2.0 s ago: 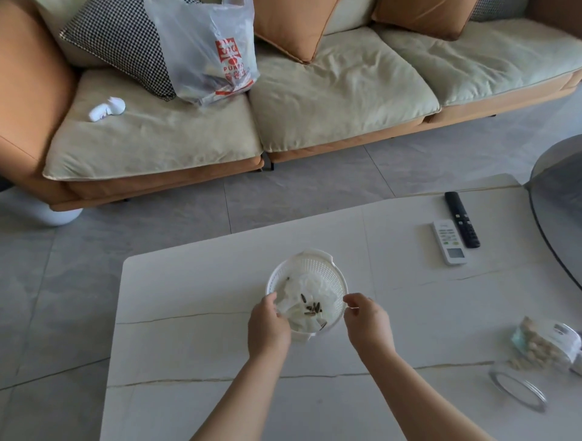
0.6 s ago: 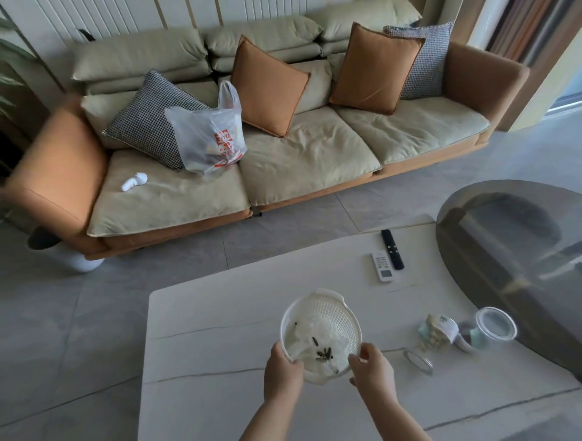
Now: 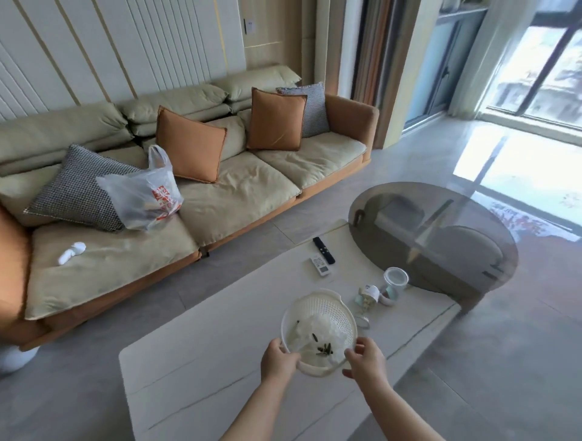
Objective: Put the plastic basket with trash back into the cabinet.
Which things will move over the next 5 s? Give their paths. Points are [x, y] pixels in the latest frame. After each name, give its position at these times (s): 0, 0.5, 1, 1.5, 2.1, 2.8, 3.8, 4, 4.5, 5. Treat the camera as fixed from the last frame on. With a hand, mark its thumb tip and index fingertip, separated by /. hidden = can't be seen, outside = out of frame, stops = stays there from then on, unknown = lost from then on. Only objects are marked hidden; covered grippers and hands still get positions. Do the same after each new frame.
white plastic basket with trash: [318, 333] [390, 423] outside outside hidden hidden hidden hidden hidden hidden
left hand: [297, 358]/[294, 348] [343, 418]/[345, 421] outside outside unknown
right hand: [348, 353]/[351, 343] outside/[440, 440] outside unknown

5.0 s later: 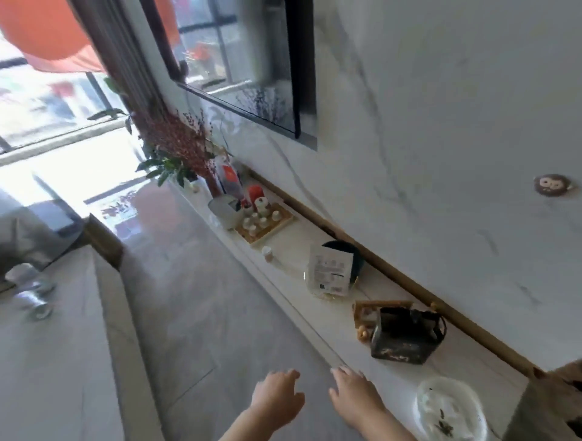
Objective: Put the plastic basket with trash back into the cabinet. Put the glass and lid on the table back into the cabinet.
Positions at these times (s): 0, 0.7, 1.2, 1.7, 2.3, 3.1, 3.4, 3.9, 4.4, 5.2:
clear lidded jar with white label: [33, 304] [33, 304] [33, 304] [33, 304] [33, 304] [33, 304] [33, 304] [20, 299] [19, 296] [26, 288]
clear jar with green packet: [27, 277] [27, 277] [27, 277] [27, 277] [27, 277] [27, 277] [27, 277] [27, 277] [27, 277] [46, 270]
left hand: [302, 389]/[299, 368] [91, 352]/[91, 347] [99, 287]/[99, 294] [64, 264]/[63, 271] [14, 251]/[13, 258] [29, 291]/[19, 300] [40, 303]/[14, 318] [21, 295]/[0, 301] [21, 287]/outside [24, 282]/[2, 281]
right hand: [330, 380]/[329, 364] [135, 324]/[141, 316] [125, 267]/[127, 267] [90, 239]/[92, 239] [30, 226]/[30, 228] [36, 277]/[29, 282] [47, 293]/[33, 294] [33, 283]/[17, 289] [12, 276]/outside [36, 267]/[20, 262]

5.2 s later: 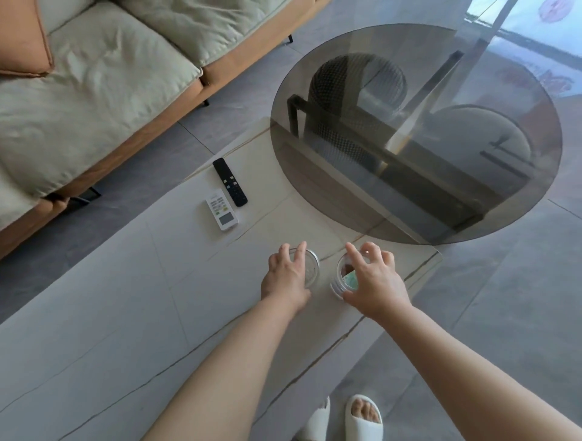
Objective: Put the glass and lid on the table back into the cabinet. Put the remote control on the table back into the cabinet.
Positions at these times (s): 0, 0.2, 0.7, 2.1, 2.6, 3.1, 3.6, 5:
clear lidded jar with white label: [305, 268] [334, 291] outside hidden hidden hidden hidden hidden
clear jar with green packet: [351, 276] [378, 317] outside hidden hidden hidden hidden hidden
left hand: [306, 286]/[300, 238] [330, 311]/[337, 257] outside/[518, 411] unknown
right hand: [343, 288]/[349, 241] [375, 339]/[385, 283] outside unknown

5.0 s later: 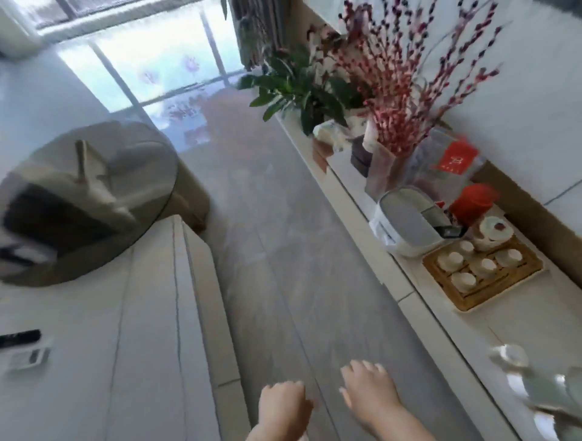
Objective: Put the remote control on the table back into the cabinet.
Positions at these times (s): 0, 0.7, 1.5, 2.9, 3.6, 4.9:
white remote control: [27, 358] [27, 358] [27, 358] [18, 359] [32, 356] [221, 195]
black remote control: [19, 338] [19, 338] [19, 338] [16, 340] [54, 321] [280, 185]
left hand: [310, 397]/[298, 393] [180, 368]/[179, 384] [79, 357]/[88, 373] [33, 343]/[9, 374] [36, 346]/[40, 362] [243, 186]/[218, 206]
right hand: [338, 386]/[344, 371] [194, 336]/[199, 329] [88, 314]/[98, 308] [28, 341]/[31, 329] [46, 323]/[61, 320] [272, 184]/[279, 188]

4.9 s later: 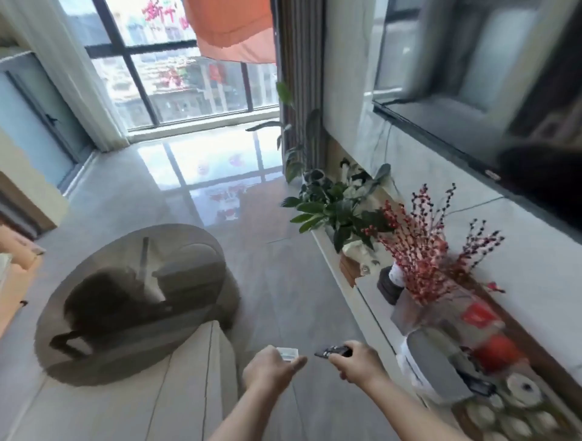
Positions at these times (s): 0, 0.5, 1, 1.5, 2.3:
white remote control: [286, 355] [495, 396] [491, 355] [466, 338] [453, 340]
black remote control: [335, 352] outside [558, 398] [511, 363] [483, 360]
left hand: [307, 354]/[281, 362] [495, 410]/[463, 403] [487, 380]/[467, 356] [462, 357]/[447, 337] [451, 353]/[435, 333]
right hand: [331, 358]/[337, 362] [521, 432]/[528, 427] [527, 411]/[542, 409] [492, 379]/[500, 376] [477, 381]/[480, 374]

